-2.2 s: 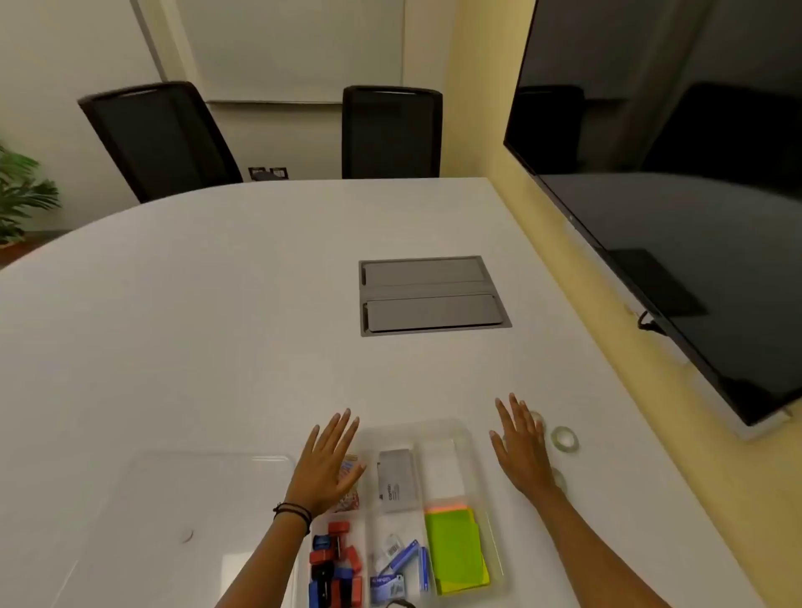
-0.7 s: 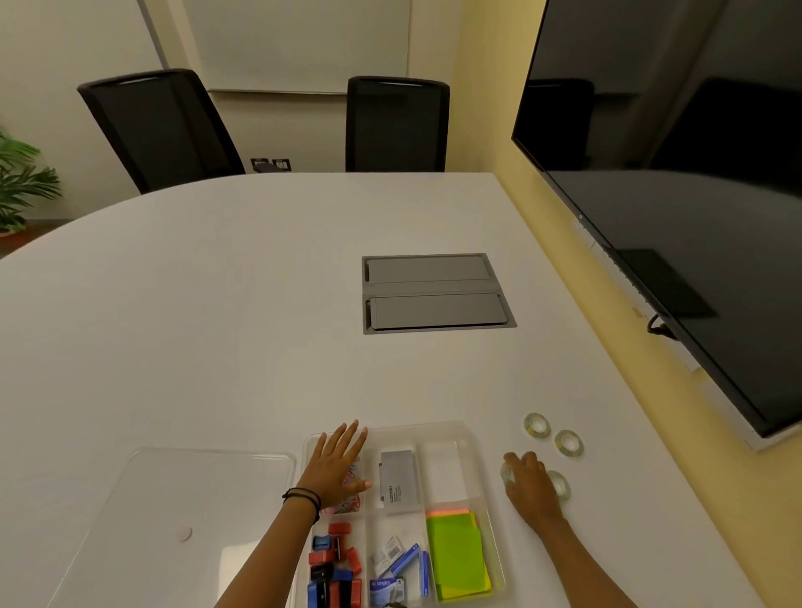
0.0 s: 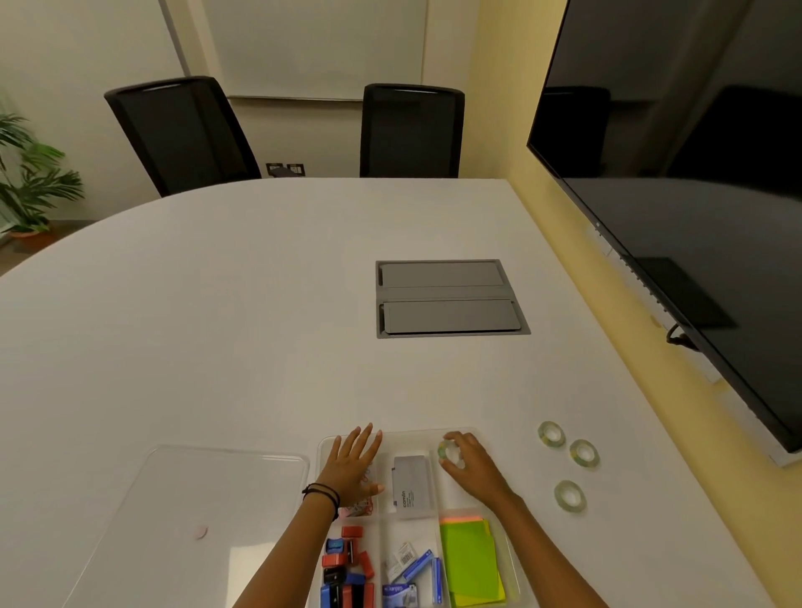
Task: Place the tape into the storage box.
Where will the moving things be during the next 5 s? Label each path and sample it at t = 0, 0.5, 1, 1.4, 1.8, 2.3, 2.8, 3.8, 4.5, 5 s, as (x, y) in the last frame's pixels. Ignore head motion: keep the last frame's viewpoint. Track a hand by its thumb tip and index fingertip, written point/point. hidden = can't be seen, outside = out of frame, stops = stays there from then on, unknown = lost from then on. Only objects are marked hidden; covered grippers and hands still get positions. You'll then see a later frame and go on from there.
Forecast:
clear tape roll: (570, 496) (570, 496) (570, 496) (570, 496) (571, 496) (541, 511) (510, 461) (463, 462) stops
clear tape roll: (551, 434) (551, 434) (551, 434) (551, 434) (551, 434) (551, 434) (551, 434) (551, 434) (536, 449) (522, 468)
right hand: (440, 457)/(443, 437) (435, 464)/(437, 443) (442, 452)/(439, 438) (543, 452)/(536, 444) (570, 504)/(579, 484) (539, 529)/(537, 509) (498, 465)/(509, 440) (466, 444)/(458, 432) (529, 462)/(530, 445) (520, 492)/(514, 454)

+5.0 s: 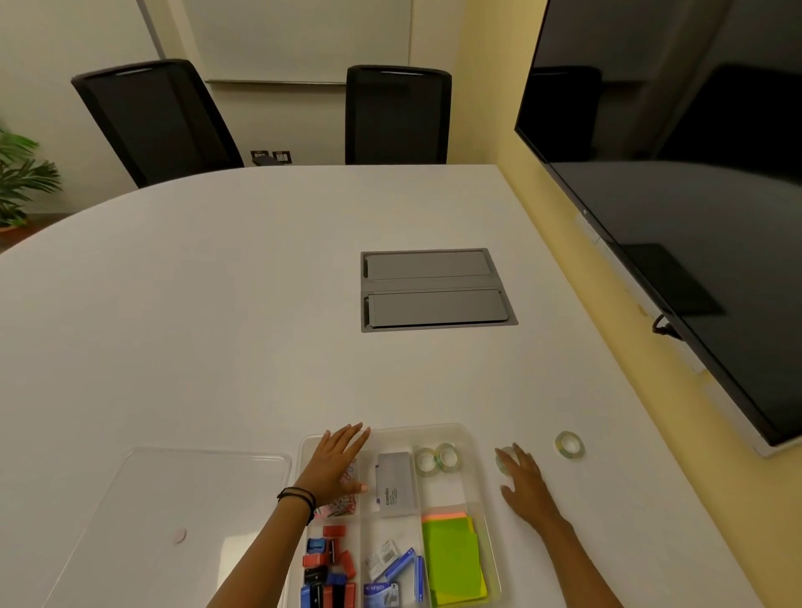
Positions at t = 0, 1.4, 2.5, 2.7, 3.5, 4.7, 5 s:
clear tape roll: (508, 461) (433, 491) stops
clear tape roll: (569, 444) (569, 444) (569, 444) (557, 449) (507, 473) (449, 484) (446, 476)
right hand: (505, 486)/(499, 447) (426, 491)/(433, 480) (557, 470)/(566, 438) (554, 480)/(553, 450) (500, 479)/(506, 480) (452, 491)/(451, 485) (456, 483)/(453, 480)

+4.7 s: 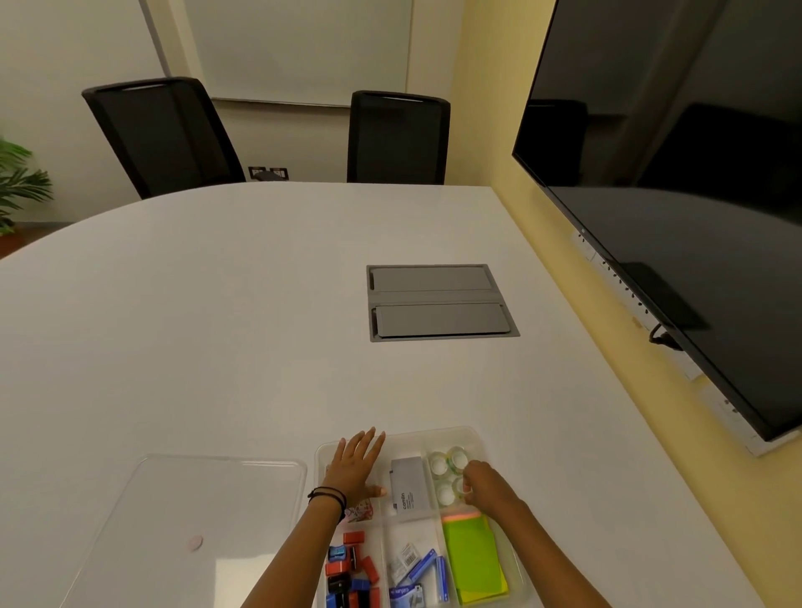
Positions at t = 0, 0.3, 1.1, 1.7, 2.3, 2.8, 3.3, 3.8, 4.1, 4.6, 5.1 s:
clear tape roll: (459, 459) (459, 459) (458, 452) (448, 453) (442, 455) (437, 454) (439, 454) (448, 454) stops
clear tape roll: (465, 486) (462, 479) (463, 484) (463, 484) hidden hidden hidden hidden (461, 481) (464, 480) (449, 485)
right hand: (467, 494)/(468, 486) (471, 486)/(470, 482) (462, 449)/(456, 447) (454, 453)/(447, 454) (440, 462)/(438, 435) (439, 460)/(429, 449) (435, 461)/(435, 444) (460, 461)/(461, 470) (463, 477)/(462, 485) (464, 474)/(459, 473) (447, 483)/(450, 480)

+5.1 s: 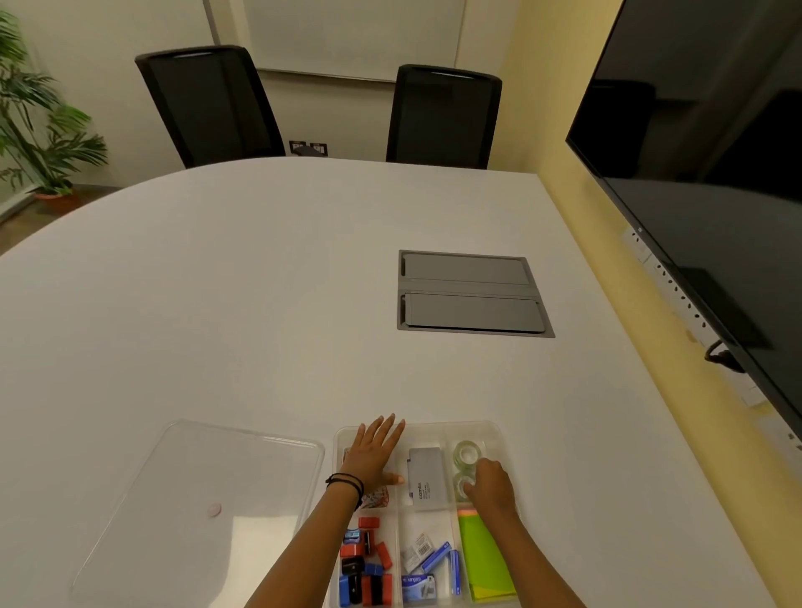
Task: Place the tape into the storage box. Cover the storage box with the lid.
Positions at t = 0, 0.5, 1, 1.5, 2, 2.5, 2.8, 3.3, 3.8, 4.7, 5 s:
clear plastic lid with red dot: (214, 510) (214, 510) (214, 510) (214, 510) (214, 510) (214, 510) (213, 512) (211, 509) (194, 445) (349, 414) (404, 415)
left hand: (403, 476)/(400, 418) (403, 474)/(400, 417) (403, 472)/(402, 416) (404, 469)/(404, 413) (392, 454)/(391, 406) (185, 499)/(165, 472) (134, 529)/(110, 510) (97, 516)/(109, 502) (55, 446)/(69, 428) (210, 398)/(238, 393) (266, 387)/(297, 396)
right hand: (465, 484)/(468, 482) (483, 475)/(481, 478) (483, 473)/(482, 478) (478, 475)/(474, 479) (414, 467)/(408, 453) (301, 512)/(296, 501) (310, 512)/(295, 495) (298, 518)/(286, 499) (327, 476)/(292, 433) (462, 428)/(454, 409) (532, 401)/(528, 399)

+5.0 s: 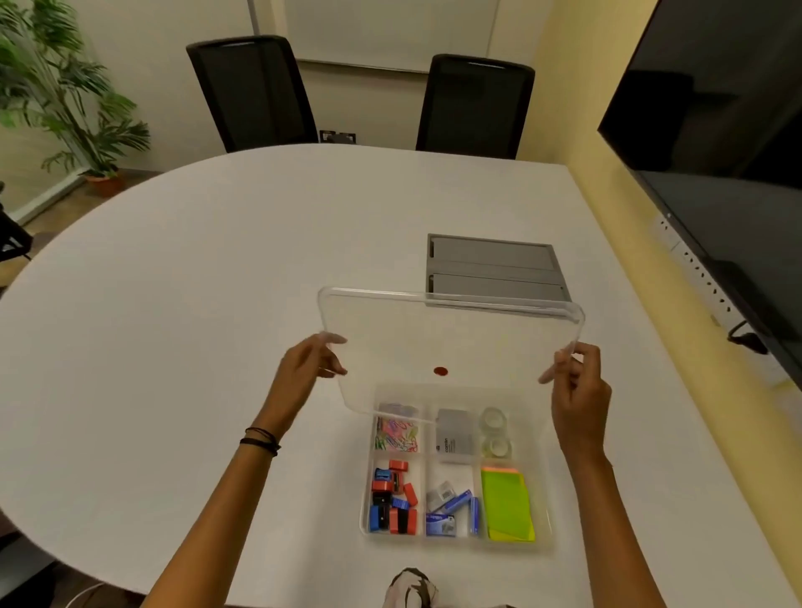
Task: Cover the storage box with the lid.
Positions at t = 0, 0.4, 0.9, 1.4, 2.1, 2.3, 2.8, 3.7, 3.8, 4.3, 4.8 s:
clear plastic lid with red dot: (441, 364) (467, 419) (455, 446) (453, 451) (451, 451) (452, 450) (454, 436) stops
clear compartment storage box with stationery: (456, 465) (456, 465) (456, 465) (456, 465) (453, 462) (452, 462) (455, 446) stops
left hand: (321, 333)/(346, 344) (368, 375)/(374, 389) (367, 422)/(369, 420) (370, 420)/(372, 435) (372, 420)/(367, 412) (372, 427)/(366, 413) (377, 415)/(377, 403) (423, 416)/(422, 388) (432, 412)/(429, 384) (428, 413)/(424, 387) (411, 393)/(416, 373)
right hand: (558, 355)/(555, 354) (577, 385)/(573, 387) (543, 402)/(540, 423) (536, 415)/(535, 428) (524, 440)/(526, 437) (527, 454)/(537, 450) (526, 433)/(527, 432) (494, 430)/(476, 390) (477, 422)/(470, 390) (468, 432)/(468, 400) (485, 410)/(466, 382)

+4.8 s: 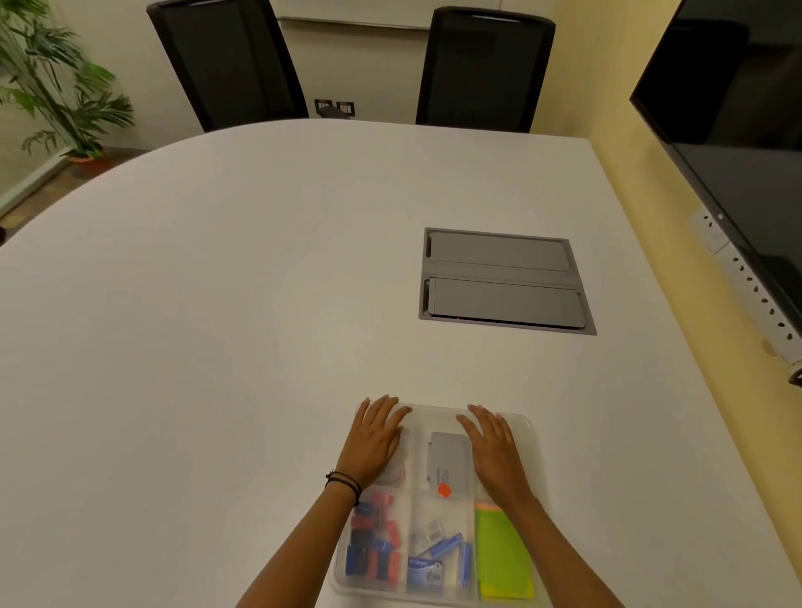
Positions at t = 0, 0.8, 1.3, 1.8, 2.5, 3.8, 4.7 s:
left hand: (396, 434)/(402, 409) (382, 403)/(381, 409) (372, 399)/(375, 402) (369, 397)/(371, 400) (361, 445)/(352, 431) (355, 503)/(348, 485) (447, 602)/(446, 516)
right hand: (482, 453)/(462, 419) (515, 417)/(510, 424) (520, 396)/(518, 421) (531, 460)/(535, 480) (536, 479)/(541, 519) (543, 543)/(548, 574) (544, 541)/(552, 555)

